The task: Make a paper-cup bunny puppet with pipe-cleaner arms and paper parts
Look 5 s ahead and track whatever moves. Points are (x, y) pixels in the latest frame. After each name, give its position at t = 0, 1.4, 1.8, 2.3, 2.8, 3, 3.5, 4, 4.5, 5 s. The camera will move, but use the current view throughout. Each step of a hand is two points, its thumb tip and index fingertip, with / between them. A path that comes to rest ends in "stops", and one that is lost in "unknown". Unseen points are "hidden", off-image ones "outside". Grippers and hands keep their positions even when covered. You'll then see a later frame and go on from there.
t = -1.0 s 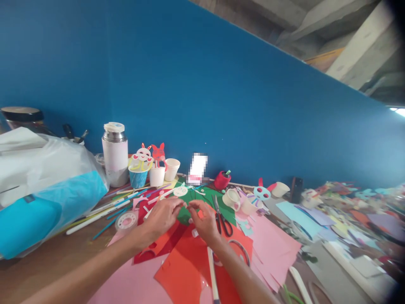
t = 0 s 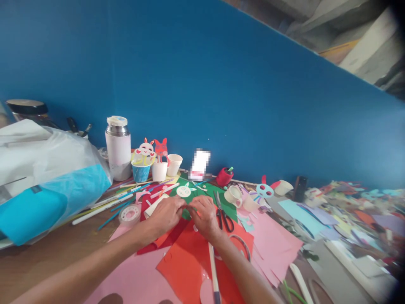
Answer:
right hand: (189, 208)/(187, 209) (191, 211)/(191, 200) (193, 204)/(192, 199) (189, 211)/(189, 204) (192, 205)/(190, 205) (192, 202)/(192, 210) (190, 210)/(190, 218) (190, 211)/(190, 216) (205, 207)/(203, 210) (196, 213)/(193, 214)

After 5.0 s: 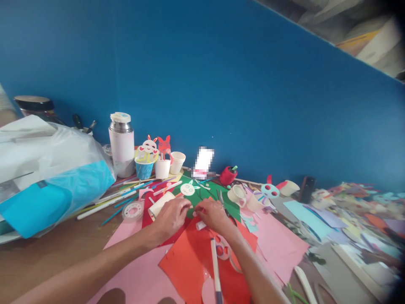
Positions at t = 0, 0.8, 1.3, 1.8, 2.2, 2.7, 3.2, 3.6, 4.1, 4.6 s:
small pink paper cutout: (195, 214) hidden hidden hidden (195, 201) (198, 198) (198, 202) (198, 202) (193, 205) (191, 205)
right hand: (199, 212)/(196, 213) (197, 213)/(194, 212) (195, 213)/(193, 211) (202, 203)/(199, 204) (201, 203)/(197, 203) (201, 199)/(199, 191) (199, 200)/(201, 197) (200, 198)/(201, 199) (195, 203)/(195, 204) (195, 203)/(193, 204)

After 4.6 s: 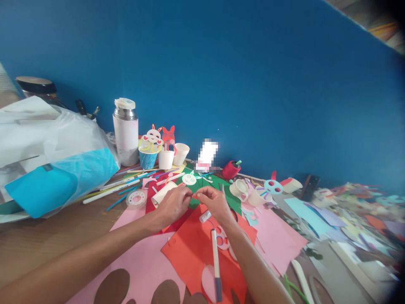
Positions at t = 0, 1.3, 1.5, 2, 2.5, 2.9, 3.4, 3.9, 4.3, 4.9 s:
white glue stick: (206, 216) (208, 215) (202, 209) (208, 202) (210, 200) (207, 202) (211, 203) (208, 203) (202, 205) (201, 203)
left hand: (187, 198)/(192, 202) (191, 197)/(193, 201) (191, 196)/(194, 202) (190, 196)/(190, 198) (184, 200)/(191, 200) (192, 203)/(195, 200) (195, 204)/(194, 208) unknown
right hand: (198, 194)/(196, 195) (210, 216)/(204, 210) (206, 212)/(200, 207) (209, 198)/(204, 201) (213, 200)/(211, 198) (209, 205)/(208, 201) (213, 202)/(210, 201) (210, 204)/(205, 201) (205, 210)/(204, 199) (211, 201)/(209, 214)

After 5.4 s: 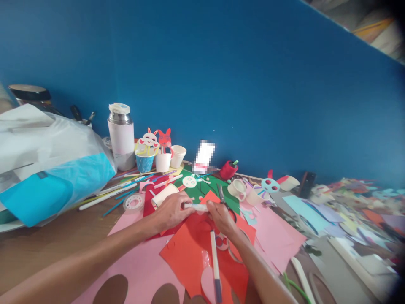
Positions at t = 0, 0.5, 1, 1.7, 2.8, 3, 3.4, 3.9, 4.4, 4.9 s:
white glue stick: (197, 207) (198, 207) (205, 201) (208, 206) (199, 213) (199, 212) (200, 211) (210, 201) (215, 195) (216, 199)
left hand: (193, 209)/(193, 207) (194, 208)/(193, 209) (194, 207)/(194, 205) (189, 203)/(194, 208) (188, 207)/(192, 215) (186, 208)/(191, 215) (186, 208)/(191, 214) (187, 205)/(193, 209) (188, 201)/(193, 205) (188, 200)/(192, 204)
right hand: (208, 202)/(207, 216) (207, 200)/(206, 216) (207, 202)/(206, 200) (206, 211)/(205, 203) (199, 214)/(195, 209) (198, 214)/(195, 209) (198, 213)/(196, 208) (207, 204)/(206, 197) (217, 196)/(218, 194) (219, 200)/(218, 197)

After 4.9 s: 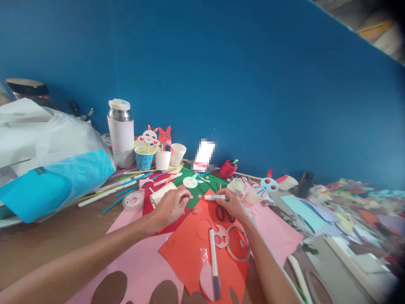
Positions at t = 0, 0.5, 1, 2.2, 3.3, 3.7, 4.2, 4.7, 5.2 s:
white glue stick: (215, 198) (215, 198) (210, 190) (192, 198) stops
right hand: (219, 198)/(218, 196) (219, 201)/(215, 196) (213, 195)/(209, 191) (194, 209)/(188, 214) (194, 206)/(189, 211) (192, 208)/(194, 212) (192, 207)/(193, 213) (204, 200)/(202, 202) (202, 211)/(200, 203)

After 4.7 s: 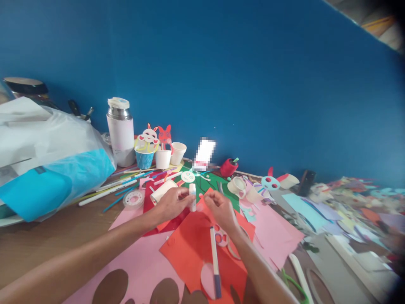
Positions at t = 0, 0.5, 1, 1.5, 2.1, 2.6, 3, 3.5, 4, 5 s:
white glue stick: (192, 197) (192, 198) (195, 199) (199, 201) (198, 200) (218, 198) (216, 199) stops
paper-cup bunny puppet: (163, 193) (163, 193) (166, 192) (172, 189) (170, 190) (172, 190) (169, 186) hidden hidden hidden
left hand: (194, 196)/(193, 207) (194, 198)/(196, 206) (195, 203)/(194, 208) (194, 207)/(194, 212) (195, 206)/(191, 213) (190, 200)/(197, 202) (189, 196)/(194, 199) (189, 193)/(193, 195) (189, 193)/(193, 194) (188, 198)/(192, 197)
right hand: (204, 199)/(203, 200) (203, 210)/(201, 201) (208, 195)/(205, 188) (208, 199)/(197, 188) (204, 200)/(194, 191) (226, 187)/(222, 182) (221, 189)/(216, 186) (204, 195)/(202, 196) (202, 196)/(201, 197) (197, 199)/(192, 204)

